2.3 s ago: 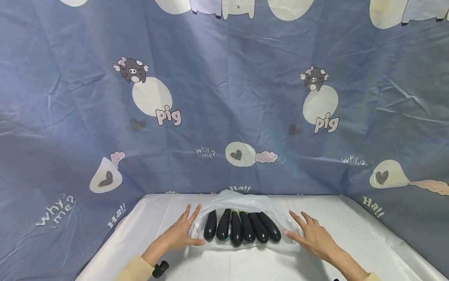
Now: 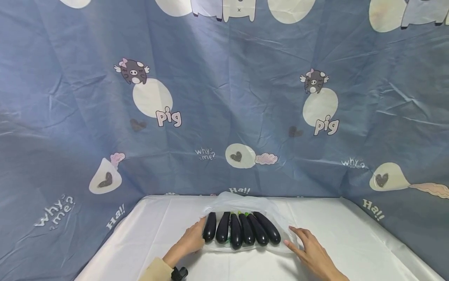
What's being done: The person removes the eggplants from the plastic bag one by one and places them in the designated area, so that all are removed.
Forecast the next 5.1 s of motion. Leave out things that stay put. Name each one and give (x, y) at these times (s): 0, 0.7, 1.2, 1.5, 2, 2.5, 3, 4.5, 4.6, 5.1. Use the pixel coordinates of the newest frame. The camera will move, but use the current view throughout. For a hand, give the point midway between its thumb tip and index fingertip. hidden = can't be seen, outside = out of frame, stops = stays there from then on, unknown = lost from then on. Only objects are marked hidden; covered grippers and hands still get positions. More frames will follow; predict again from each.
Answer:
left hand: (199, 227) (199, 225) (201, 220) (205, 216) (207, 222) (205, 228) stops
right hand: (283, 234) (280, 232) (268, 240) (266, 236) (269, 230) (273, 229) (276, 221) (270, 224) stops

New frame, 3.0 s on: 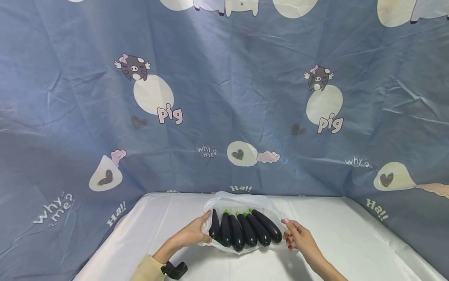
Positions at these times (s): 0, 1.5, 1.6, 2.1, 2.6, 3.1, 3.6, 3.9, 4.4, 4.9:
right hand: (277, 220) (271, 223) (272, 224) (272, 225) (271, 227) (270, 229) (269, 231) (270, 230) stops

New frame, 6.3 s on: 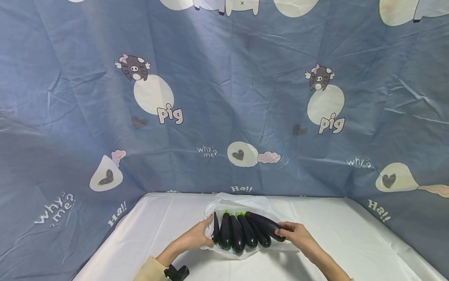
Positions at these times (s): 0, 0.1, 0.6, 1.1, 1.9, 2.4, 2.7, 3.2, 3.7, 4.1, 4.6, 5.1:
dark purple eggplant: (266, 225) (267, 224) (270, 219) (276, 215) (285, 210) (292, 208) (295, 209) (299, 210) (300, 212) (299, 214) (298, 218) (298, 219)
right hand: (272, 229) (272, 228) (276, 224) (281, 219) (290, 215) (297, 213) (301, 213) (304, 215) (304, 216) (303, 219) (301, 223) (301, 226)

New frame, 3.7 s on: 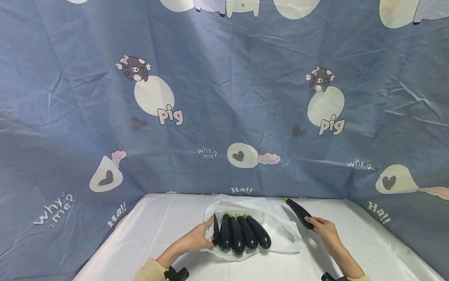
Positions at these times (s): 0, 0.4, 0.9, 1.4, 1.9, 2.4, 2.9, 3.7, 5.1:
right hand: (304, 217) (303, 220) (301, 224) (301, 227) (301, 227) (301, 226) (305, 222) (305, 214) (282, 217)

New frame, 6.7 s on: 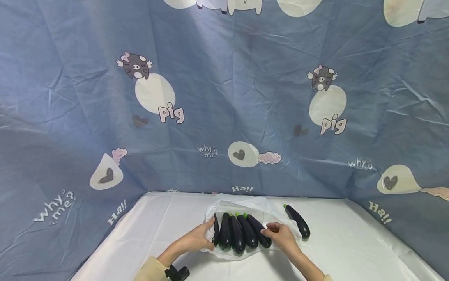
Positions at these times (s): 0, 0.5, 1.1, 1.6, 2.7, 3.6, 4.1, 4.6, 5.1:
dark purple eggplant: (259, 230) (258, 229) (260, 230) (260, 230) (262, 231) (262, 229) (267, 224) (273, 219) (279, 214)
right hand: (260, 229) (259, 233) (259, 233) (260, 232) (263, 234) (264, 232) (268, 226) (274, 221) (281, 216)

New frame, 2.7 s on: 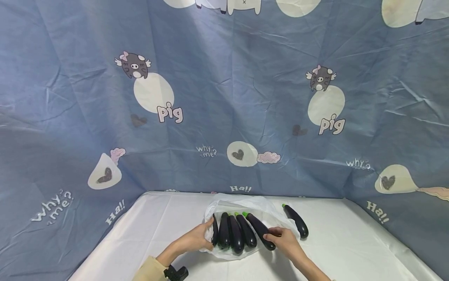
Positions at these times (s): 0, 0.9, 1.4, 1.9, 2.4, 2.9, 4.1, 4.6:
dark purple eggplant: (260, 231) (261, 229) (266, 224) (271, 219) (277, 214) (288, 209) (307, 209) (310, 213)
right hand: (261, 233) (263, 231) (267, 226) (273, 221) (279, 216) (290, 212) (308, 212) (311, 216)

